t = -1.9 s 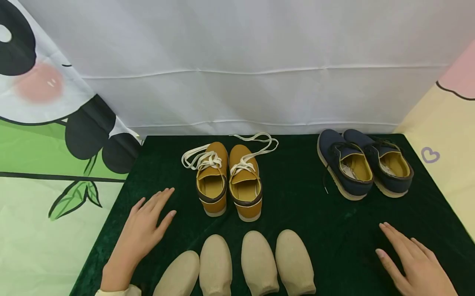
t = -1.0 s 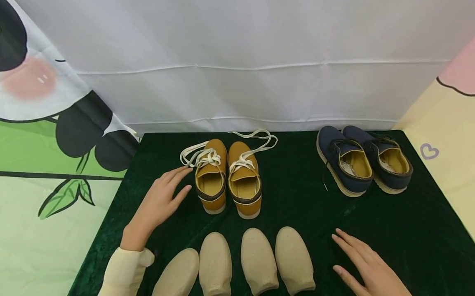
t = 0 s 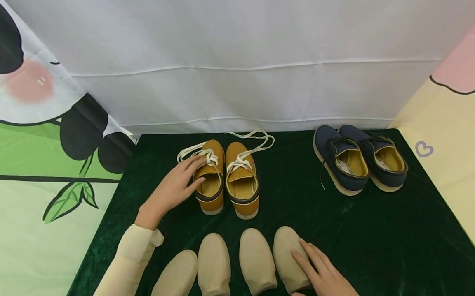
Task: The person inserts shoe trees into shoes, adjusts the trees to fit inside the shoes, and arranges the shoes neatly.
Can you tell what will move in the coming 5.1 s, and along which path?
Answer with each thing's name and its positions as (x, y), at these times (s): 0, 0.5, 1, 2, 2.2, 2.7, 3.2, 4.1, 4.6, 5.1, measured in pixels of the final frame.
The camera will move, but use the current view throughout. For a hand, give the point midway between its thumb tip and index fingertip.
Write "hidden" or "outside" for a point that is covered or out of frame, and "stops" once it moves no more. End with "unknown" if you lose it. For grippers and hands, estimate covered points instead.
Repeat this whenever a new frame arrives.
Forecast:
beige shoe tree: (292, 259) (291, 259) (291, 256) (289, 225) (281, 222) (263, 217) (245, 210) (227, 197) (219, 195) (214, 195)
right hand: (281, 270) (278, 269) (280, 269) (282, 239) (275, 234) (257, 227) (239, 218) (218, 202) (211, 199) (205, 198)

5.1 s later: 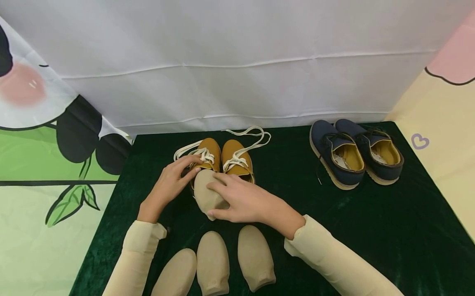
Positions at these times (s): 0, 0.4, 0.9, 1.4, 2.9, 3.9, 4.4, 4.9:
beige shoe tree: (211, 194) (209, 193) (205, 192) (203, 191) (201, 189) (200, 184) (203, 183) (204, 181)
left hand: (195, 166) (196, 165) (195, 165) (195, 166) (195, 166) (191, 167) (189, 174) (190, 174)
right hand: (202, 198) (199, 197) (192, 194) (191, 189) (189, 183) (192, 177) (196, 178) (198, 177)

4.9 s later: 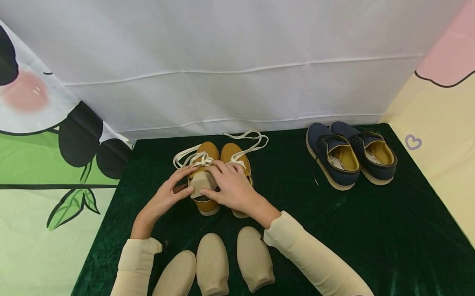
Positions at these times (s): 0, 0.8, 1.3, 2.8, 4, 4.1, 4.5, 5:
left hand: (189, 176) (190, 175) (191, 175) (194, 174) (200, 174) (200, 172) stops
right hand: (197, 179) (198, 177) (197, 176) (204, 185) (204, 197) stops

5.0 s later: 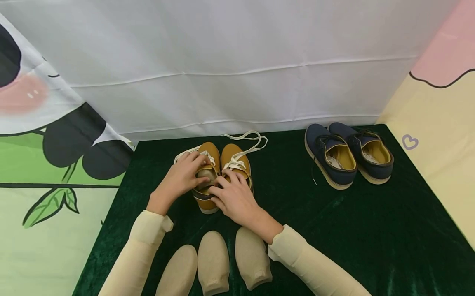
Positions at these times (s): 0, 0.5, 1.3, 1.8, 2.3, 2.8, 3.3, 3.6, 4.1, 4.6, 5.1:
left hand: (204, 171) (203, 170) (207, 167) (205, 166) (206, 166) (210, 166) (224, 169) (230, 173) stops
right hand: (203, 195) (204, 195) (203, 197) (204, 197) (205, 198) (207, 199) (212, 205) (215, 209) (222, 218) (231, 237) (239, 258)

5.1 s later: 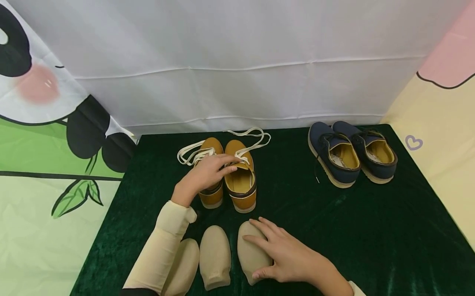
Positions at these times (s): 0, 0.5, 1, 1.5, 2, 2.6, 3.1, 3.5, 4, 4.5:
beige shoe tree: (255, 252) (255, 253) (254, 252) (255, 246) (258, 231) (250, 206) (244, 196) (240, 191) (239, 188) (238, 186)
right hand: (240, 254) (246, 264) (245, 260) (247, 253) (251, 238) (245, 213) (237, 202) (233, 191) (236, 188) (234, 183)

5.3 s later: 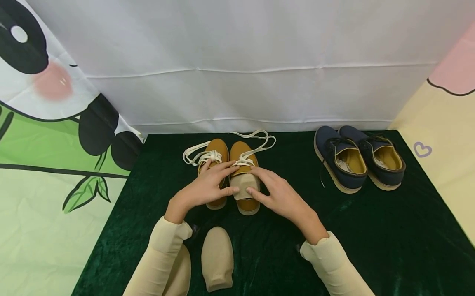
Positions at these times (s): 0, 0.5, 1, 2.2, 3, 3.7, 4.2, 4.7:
right hand: (241, 180) (241, 178) (241, 177) (239, 174) (240, 177) (243, 183) (243, 171) (242, 171)

